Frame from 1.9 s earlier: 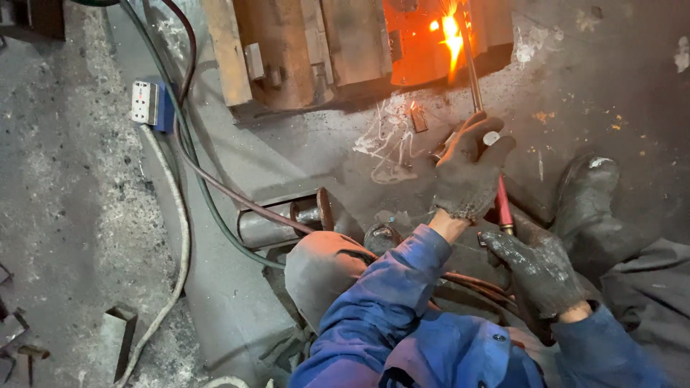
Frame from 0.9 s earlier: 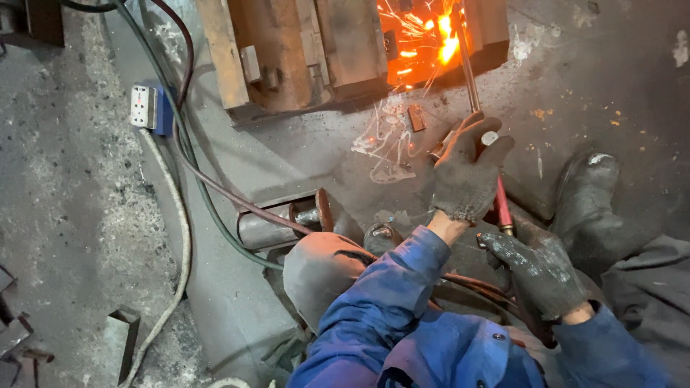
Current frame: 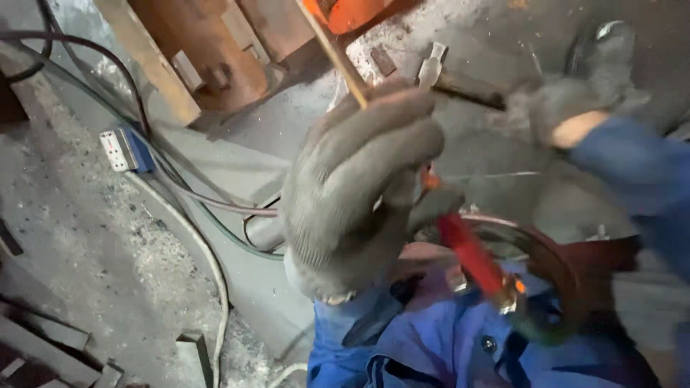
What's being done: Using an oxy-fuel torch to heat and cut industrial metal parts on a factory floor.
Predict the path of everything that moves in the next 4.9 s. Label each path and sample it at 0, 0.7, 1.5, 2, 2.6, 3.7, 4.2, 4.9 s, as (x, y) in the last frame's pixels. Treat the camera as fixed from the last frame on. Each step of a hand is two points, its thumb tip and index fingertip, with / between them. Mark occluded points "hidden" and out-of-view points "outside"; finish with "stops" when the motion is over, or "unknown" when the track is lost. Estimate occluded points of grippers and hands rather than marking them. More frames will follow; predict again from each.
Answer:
oxy-fuel cutting torch with red handle: (404, 167) (336, 190) (326, 186) (317, 183) (325, 170) (464, 122) (466, 125) (453, 81)
hammer: (469, 91) (458, 104) outside (432, 24) (408, 96) (430, 75) (401, 27) (425, 93)
left hand: (470, 184)/(434, 132) (427, 301)/(377, 219) (465, 273)/(387, 209) (434, 290)/(378, 223) (438, 264)/(383, 212) (521, 138)/(503, 113) (542, 155)/(520, 124) (494, 64)/(475, 39)
right hand: (495, 126)/(517, 100) (460, 134)/(478, 125) (438, 58)/(439, 68) (429, 80)/(433, 79) (418, 128)/(419, 111) (500, 118)/(489, 115) (551, 106)/(540, 104) unknown

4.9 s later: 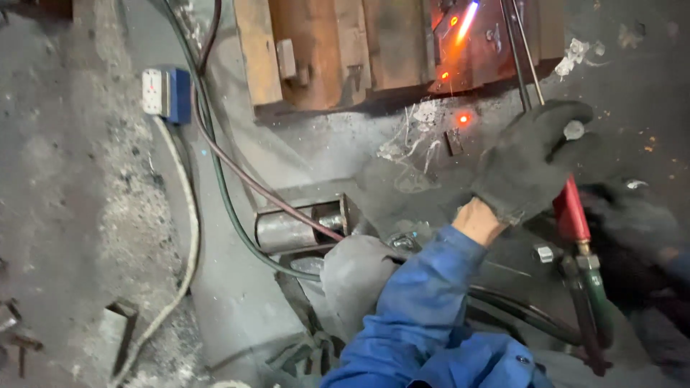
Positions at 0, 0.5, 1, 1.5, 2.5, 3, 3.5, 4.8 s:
oxy-fuel cutting torch with red handle: (550, 145) (555, 131) (551, 124) (557, 123) (550, 127) (546, 125) stops
hammer: (484, 155) (500, 233) stops
left hand: (595, 144)/(582, 121) (595, 125)/(585, 100) (592, 117)/(582, 95) (594, 116)/(587, 94) (586, 118)/(583, 95) (581, 117)/(578, 94) (579, 113)/(577, 92) (585, 109)/(578, 86)

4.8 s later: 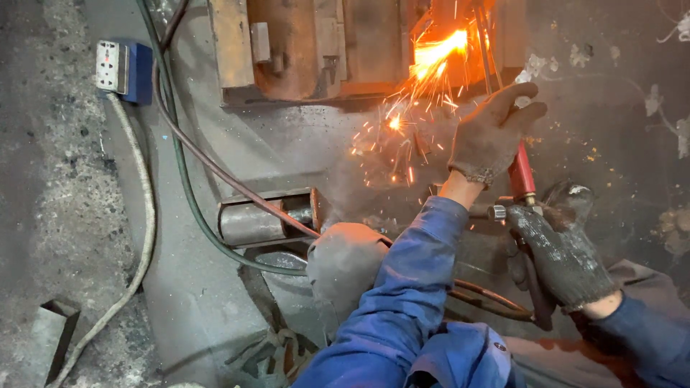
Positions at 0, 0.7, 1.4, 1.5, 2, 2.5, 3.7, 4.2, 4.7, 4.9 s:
right hand: (517, 215)/(495, 214) (515, 213)/(497, 212) (525, 217)/(508, 215) (521, 215)/(505, 215) (525, 225)/(510, 220) (521, 222)/(505, 220) (517, 220)/(500, 208) stops

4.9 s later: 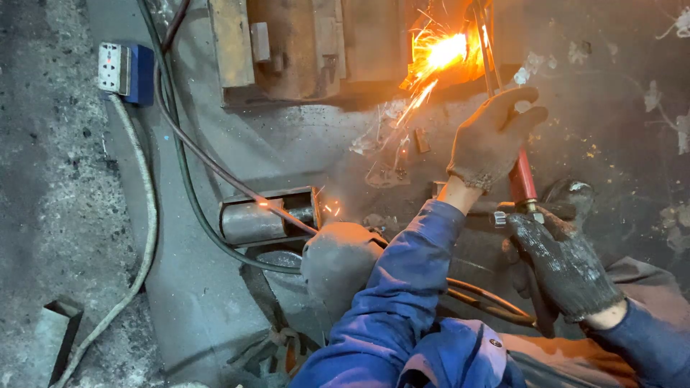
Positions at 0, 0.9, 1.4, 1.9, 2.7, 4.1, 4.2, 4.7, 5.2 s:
oxy-fuel cutting torch with red handle: (508, 122) (507, 118) (507, 116) (507, 115) (508, 113) (507, 113) (508, 113) (524, 122) (517, 121)
left hand: (539, 121)/(533, 105) (534, 117)/(535, 103) (540, 113)/(531, 93) (535, 110)/(529, 86) (537, 109)/(531, 88) (539, 106)/(533, 84) (538, 105)/(532, 83) (557, 118)/(550, 95) (547, 117)/(539, 95)
right hand: (518, 226)/(503, 213) (515, 219)/(498, 210) (517, 219)/(504, 206) (513, 215)/(501, 209) (514, 215)/(499, 203) (514, 217)/(500, 207) (515, 219)/(502, 207) (545, 238)/(523, 230) (537, 237)/(522, 235)

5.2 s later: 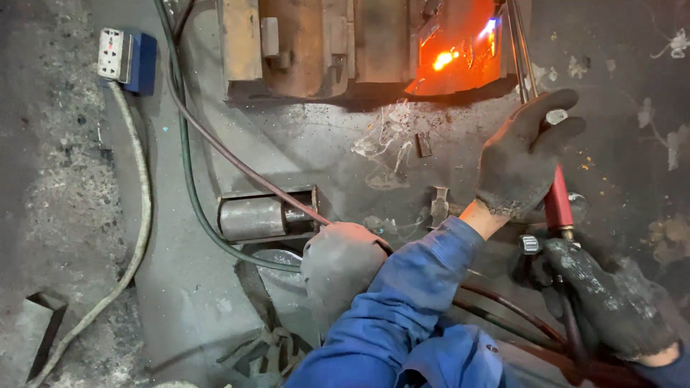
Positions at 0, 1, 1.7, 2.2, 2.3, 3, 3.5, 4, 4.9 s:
right hand: (555, 251)/(538, 248) (557, 250)/(548, 265) (561, 244)/(543, 243) (557, 245)/(540, 237) (555, 244)/(540, 237) (559, 247)/(548, 250) (557, 244)/(537, 234) stops

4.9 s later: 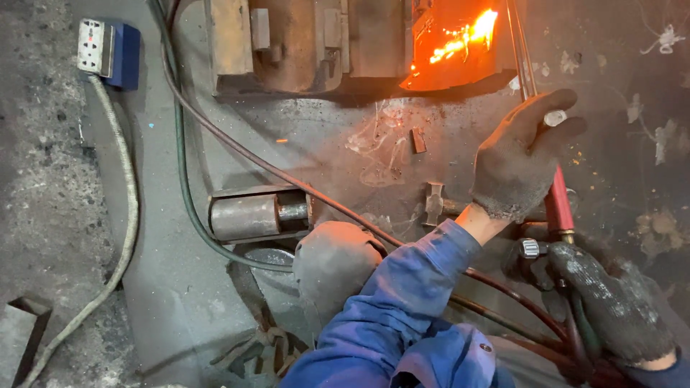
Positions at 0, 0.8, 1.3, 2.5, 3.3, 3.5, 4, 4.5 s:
oxy-fuel cutting torch with red handle: (542, 133) (542, 136) (539, 136) (538, 142) (532, 137) (532, 139) (529, 141) (530, 144)
left hand: (577, 129)/(565, 105) (573, 133)/(565, 111) (574, 136)/(563, 110) (573, 139)/(561, 116) (565, 136)/(554, 114) (564, 135)/(556, 118) (560, 138)/(552, 118) (562, 142)/(552, 120)
right hand: (560, 254)/(534, 237) (564, 257)/(544, 242) (564, 256)/(547, 243) (558, 257)/(534, 247) (553, 256)/(532, 246) stops

